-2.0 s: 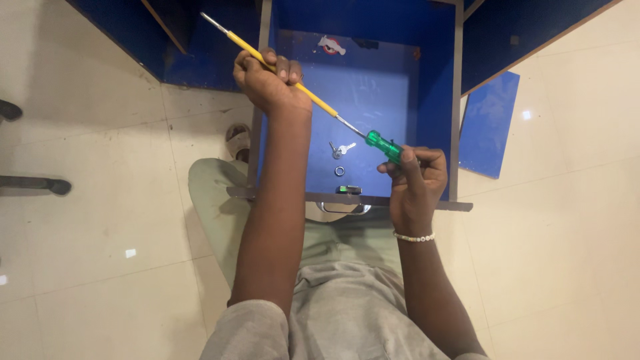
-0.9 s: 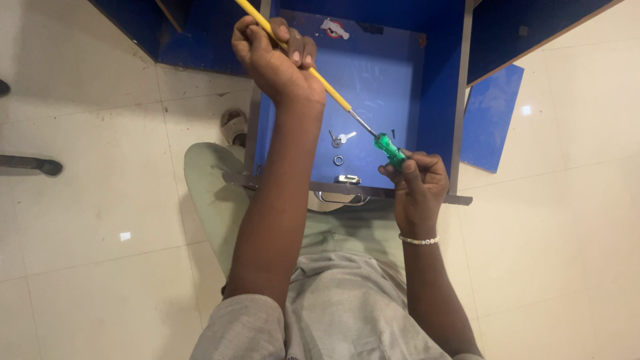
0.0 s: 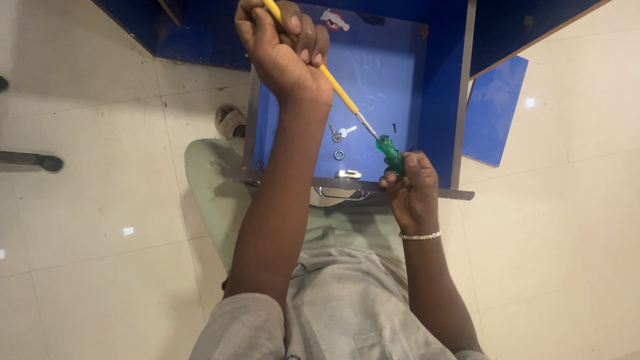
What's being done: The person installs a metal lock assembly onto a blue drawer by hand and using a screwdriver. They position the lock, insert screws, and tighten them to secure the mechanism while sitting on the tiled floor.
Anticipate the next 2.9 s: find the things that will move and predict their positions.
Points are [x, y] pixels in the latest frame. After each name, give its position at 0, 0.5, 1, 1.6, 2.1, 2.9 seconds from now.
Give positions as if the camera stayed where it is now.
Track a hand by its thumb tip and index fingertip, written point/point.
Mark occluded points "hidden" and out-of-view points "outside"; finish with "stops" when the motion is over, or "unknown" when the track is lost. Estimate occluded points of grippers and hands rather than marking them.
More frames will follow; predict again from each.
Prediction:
yellow screwdriver with green handle: [328, 75] [327, 78] [330, 79] [330, 80] [331, 82] [337, 89]
left hand: [250, 6]/[268, 2] [250, 15]/[260, 9] [257, 13]/[266, 8] [253, 13]/[264, 6] [262, 21]/[269, 14] [292, 61]/[303, 56]
right hand: [414, 156]/[405, 159] [415, 156]/[408, 158] [413, 159]/[407, 161] [413, 159]/[407, 161] [409, 161]/[406, 161] [441, 155]/[423, 148]

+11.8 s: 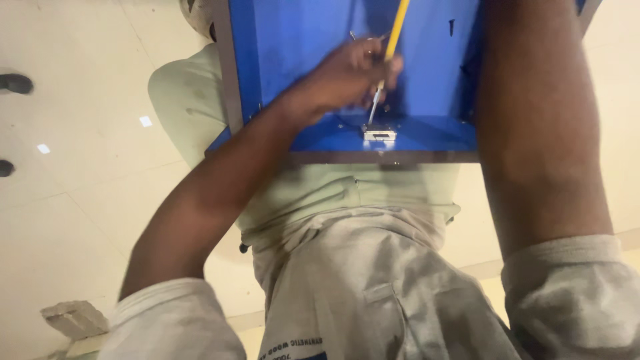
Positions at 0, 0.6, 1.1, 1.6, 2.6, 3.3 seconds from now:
yellow screwdriver with green handle: [395, 35] [390, 33] [387, 32] [396, 18] outside hidden

